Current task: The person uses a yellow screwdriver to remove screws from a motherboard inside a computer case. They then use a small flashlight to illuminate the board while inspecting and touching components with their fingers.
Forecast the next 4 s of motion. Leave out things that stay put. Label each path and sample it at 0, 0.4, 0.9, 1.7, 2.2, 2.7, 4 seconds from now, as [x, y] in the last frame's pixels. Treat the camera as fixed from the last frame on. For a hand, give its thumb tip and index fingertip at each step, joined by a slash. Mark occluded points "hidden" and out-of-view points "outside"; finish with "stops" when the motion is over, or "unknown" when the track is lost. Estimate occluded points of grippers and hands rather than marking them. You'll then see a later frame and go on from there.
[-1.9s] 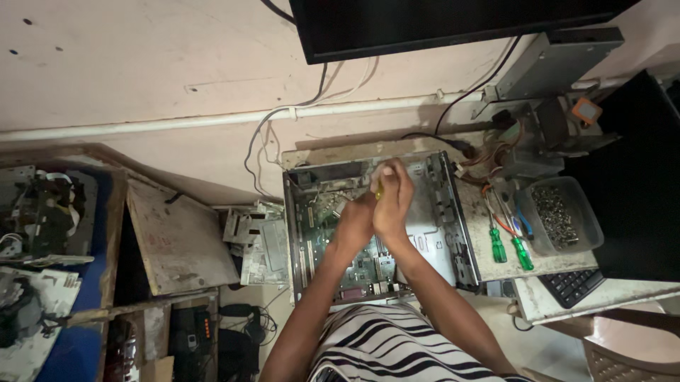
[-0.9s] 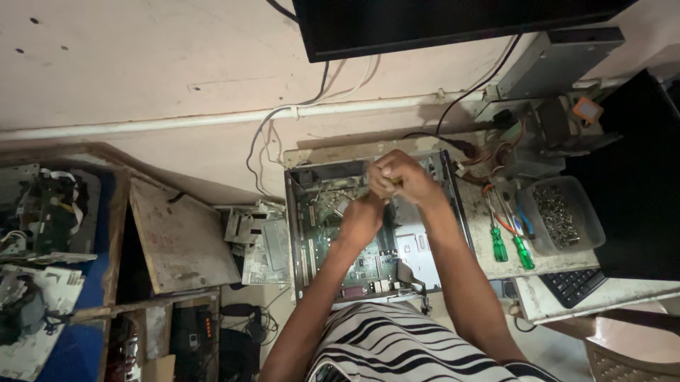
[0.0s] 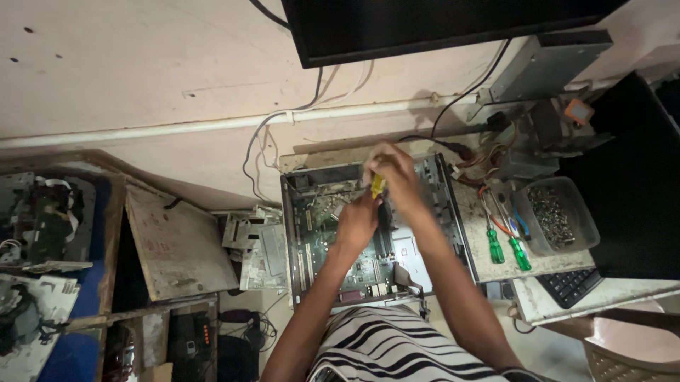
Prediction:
left hand: [375, 202]/[371, 190] [375, 205]/[370, 207] [378, 214]/[373, 202] [377, 216]/[371, 202] [377, 215]/[371, 197] [372, 209]/[370, 198] [375, 205]/[371, 204]
right hand: [375, 164]/[371, 167] [373, 175]/[380, 187] [379, 172]/[377, 177] [381, 173]/[374, 184] [377, 168]/[372, 179] stops

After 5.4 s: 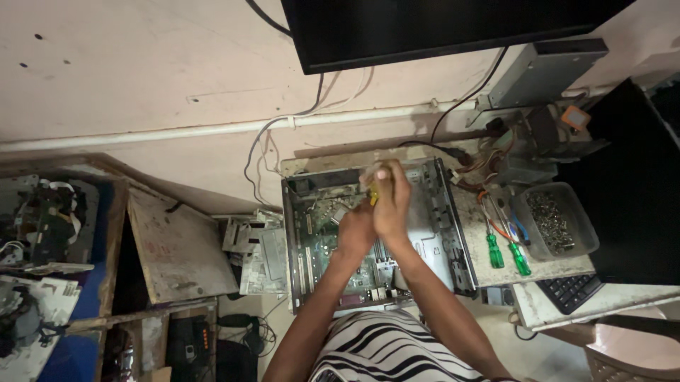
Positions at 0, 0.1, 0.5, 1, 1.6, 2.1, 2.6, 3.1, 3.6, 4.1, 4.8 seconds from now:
right hand: [380, 172]/[371, 175] [383, 176]/[376, 180] [373, 173]/[368, 176] [383, 182]/[385, 191] [377, 175]/[386, 189] [369, 174]/[373, 192] [378, 171]/[372, 186] [383, 167]/[377, 175] [379, 178]/[386, 187] [372, 171]/[372, 180] [367, 172]/[372, 182]

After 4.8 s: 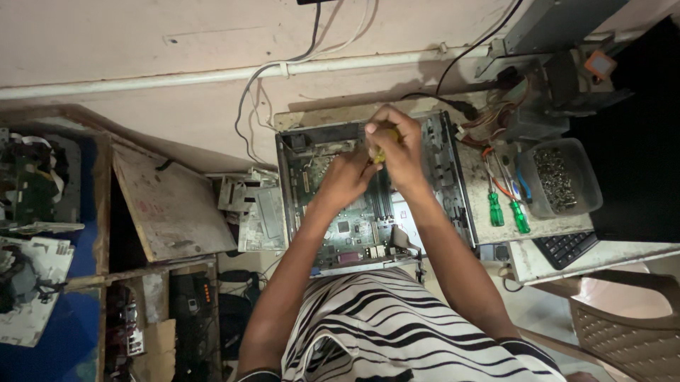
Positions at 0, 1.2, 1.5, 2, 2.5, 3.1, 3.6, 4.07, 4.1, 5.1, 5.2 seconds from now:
left hand: [377, 168]/[374, 156] [377, 172]/[370, 157] [375, 170]/[369, 171] [372, 174]/[369, 175] [378, 178]/[372, 163] [376, 172]/[372, 159] [382, 166]/[374, 154] stops
right hand: [369, 126]/[374, 136] [368, 130]/[372, 133] [370, 127]/[369, 129] [369, 122]/[368, 138] [374, 119]/[374, 122] [372, 124]/[372, 132] [377, 123]/[376, 129] stops

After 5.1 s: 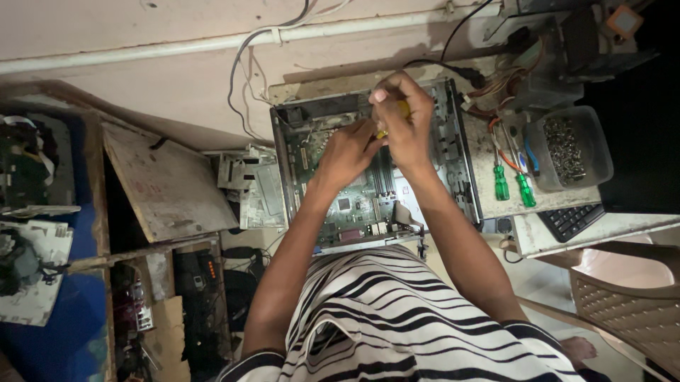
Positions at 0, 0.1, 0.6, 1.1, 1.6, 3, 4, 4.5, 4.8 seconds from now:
left hand: [385, 144]/[377, 129] [384, 143]/[377, 126] [351, 157]/[351, 136] [352, 165]/[350, 149] stops
right hand: [378, 93]/[378, 102] [377, 94]/[377, 102] [388, 92]/[389, 99] [384, 96]/[383, 101] [397, 90]/[396, 102] [408, 100]/[399, 109] stops

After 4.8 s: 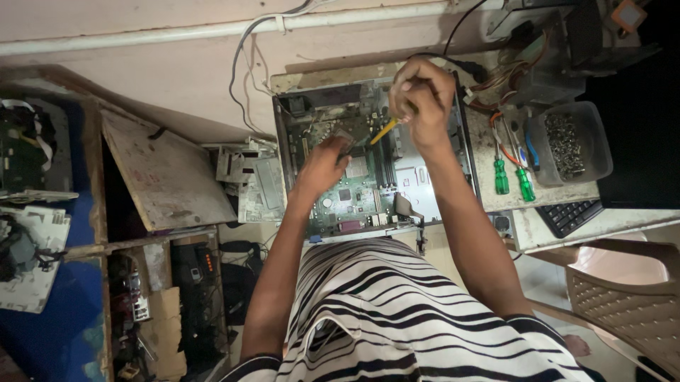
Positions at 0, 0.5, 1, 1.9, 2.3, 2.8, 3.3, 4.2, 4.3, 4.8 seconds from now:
long yellow screwdriver: [387, 128] [390, 128] [350, 166] [281, 189] [280, 188] [273, 187] [280, 182] stops
green-handled screwdriver: [498, 160] [498, 160] [498, 160] [512, 170] [535, 171] [492, 142] [398, 135] [393, 135] [394, 134] [499, 129]
left hand: [349, 158]/[347, 140] [350, 157]/[350, 141] [352, 147]/[352, 166] [280, 177]/[285, 192] [278, 176]/[284, 193] [273, 179]/[281, 199] [285, 181]/[291, 201] stops
right hand: [408, 84]/[400, 94] [417, 82]/[409, 93] [458, 175]/[447, 189] [503, 174]/[511, 181] [554, 172]/[559, 177] [513, 145]/[536, 142] [404, 135]/[416, 124] [397, 136]/[406, 123] [400, 136]/[409, 119] [517, 131]/[538, 124]

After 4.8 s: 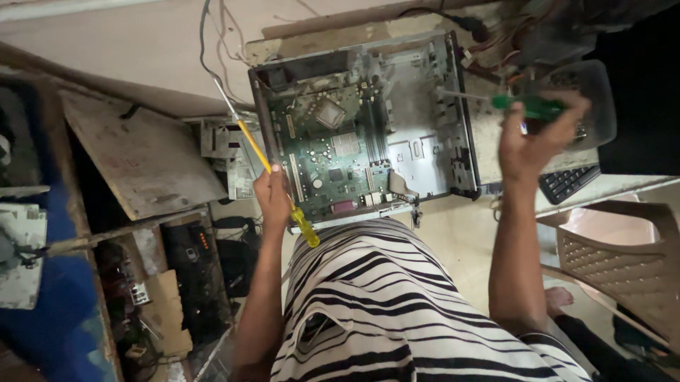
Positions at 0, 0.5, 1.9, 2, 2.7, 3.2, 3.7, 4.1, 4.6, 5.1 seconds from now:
long yellow screwdriver: [267, 164] [262, 167] [260, 166] [261, 166] [260, 166] [261, 166] [274, 163] [350, 159] [352, 136] [345, 134]
green-handled screwdriver: [501, 102] [557, 120] [514, 121] [516, 120] [531, 121] [511, 140] [501, 140] stops
left hand: [275, 165]/[281, 184] [270, 166]/[278, 185] [269, 166]/[276, 185] [268, 166]/[276, 184] [269, 167]/[276, 185] [270, 166]/[276, 185] [282, 160]/[286, 182] [338, 133]/[350, 152] [267, 157]/[263, 154] [278, 156]/[266, 145]
right hand: [521, 102]/[545, 95] [572, 133]/[594, 126] [522, 121]/[543, 119] [524, 121]/[546, 119] [539, 126]/[563, 124] [502, 148]/[518, 141] [510, 142]/[512, 144] [415, 232]/[394, 209] [407, 137]/[396, 152] [384, 123]/[383, 142]

